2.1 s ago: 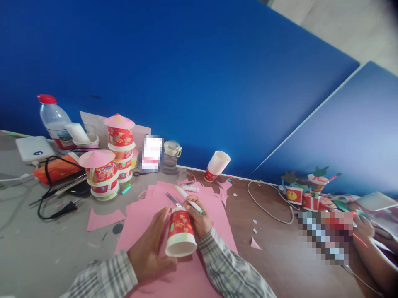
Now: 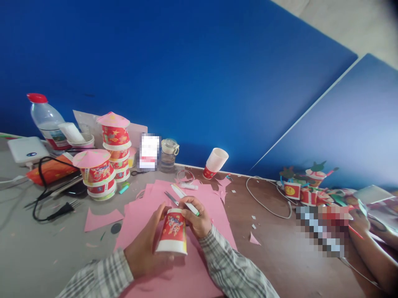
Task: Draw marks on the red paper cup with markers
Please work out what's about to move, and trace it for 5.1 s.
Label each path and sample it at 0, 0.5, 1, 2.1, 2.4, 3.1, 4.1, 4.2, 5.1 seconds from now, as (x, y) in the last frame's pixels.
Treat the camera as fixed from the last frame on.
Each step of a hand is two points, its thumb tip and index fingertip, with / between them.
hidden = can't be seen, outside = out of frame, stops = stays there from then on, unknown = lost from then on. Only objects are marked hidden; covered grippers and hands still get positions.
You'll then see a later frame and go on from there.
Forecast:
red patterned paper cup: (173, 232) (167, 224) (167, 226) (170, 229) stops
white marker with green end: (189, 205) (192, 204) (191, 230) (195, 232) (196, 233) (195, 235) (197, 233) stops
left hand: (175, 259)/(163, 205) (175, 241)/(161, 200) (174, 246)/(162, 202) (173, 260)/(165, 205) (173, 259)/(165, 206) (174, 261)/(166, 206) stops
right hand: (182, 211)/(182, 202) (199, 207)/(191, 199) (202, 232)/(190, 226) unknown

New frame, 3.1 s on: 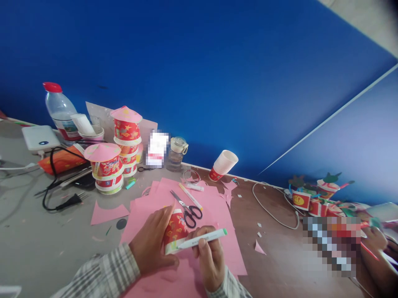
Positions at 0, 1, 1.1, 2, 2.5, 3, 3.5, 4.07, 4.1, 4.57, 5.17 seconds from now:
white marker with green end: (202, 239) (204, 237) (205, 236) (206, 238) (207, 236) (208, 233) (213, 228) (199, 239) (199, 239) (194, 245) (207, 244)
left hand: (177, 263)/(173, 206) (178, 263)/(173, 208) (178, 262)/(174, 208) (180, 263)/(175, 209) (181, 261)/(174, 208) (182, 260)/(175, 208) (181, 258)/(174, 208) (180, 252)/(170, 204) (180, 253)/(170, 204) (181, 256)/(171, 204) (183, 247)/(172, 204)
right hand: (203, 238)/(195, 240) (204, 235)/(198, 239) (205, 233)/(199, 237) (205, 235)/(200, 238) (208, 231)/(201, 235) (210, 229)/(205, 233) (215, 225)/(209, 226) (192, 246)/(194, 231) (193, 246)/(193, 231) (189, 247)/(184, 238) (213, 245)/(199, 239)

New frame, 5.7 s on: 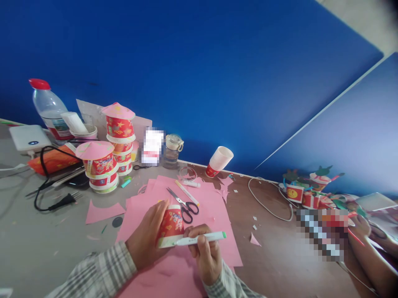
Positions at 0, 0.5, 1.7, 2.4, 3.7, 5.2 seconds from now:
white marker with green end: (200, 239) (201, 237) (206, 228) stops
right hand: (201, 236)/(190, 237) (203, 233)/(193, 236) (205, 225)/(196, 223) (204, 225)/(196, 223) (203, 224)/(195, 223) (206, 222)/(196, 222)

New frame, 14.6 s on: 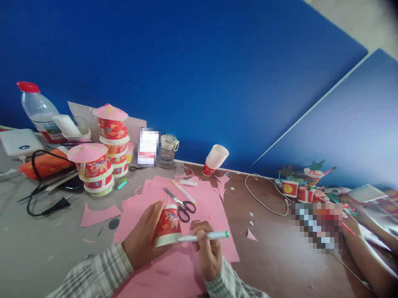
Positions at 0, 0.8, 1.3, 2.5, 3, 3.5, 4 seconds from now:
white marker with green end: (203, 237) (201, 234) (200, 236) (207, 228) (199, 215) (201, 217) (191, 258)
yellow marker cap: hidden hidden hidden hidden hidden (143, 202) (148, 209)
left hand: (176, 245)/(166, 202) (176, 246)/(166, 202) (176, 245)/(166, 202) (175, 244)/(166, 202) (176, 244)/(165, 200) (152, 209)/(147, 191) (148, 204)/(152, 201)
right hand: (202, 230)/(194, 240) (201, 230)/(191, 231) (198, 233)/(188, 233) (203, 225)/(195, 214) (192, 216)/(196, 201) (194, 216)/(196, 204) (182, 263)/(174, 245)

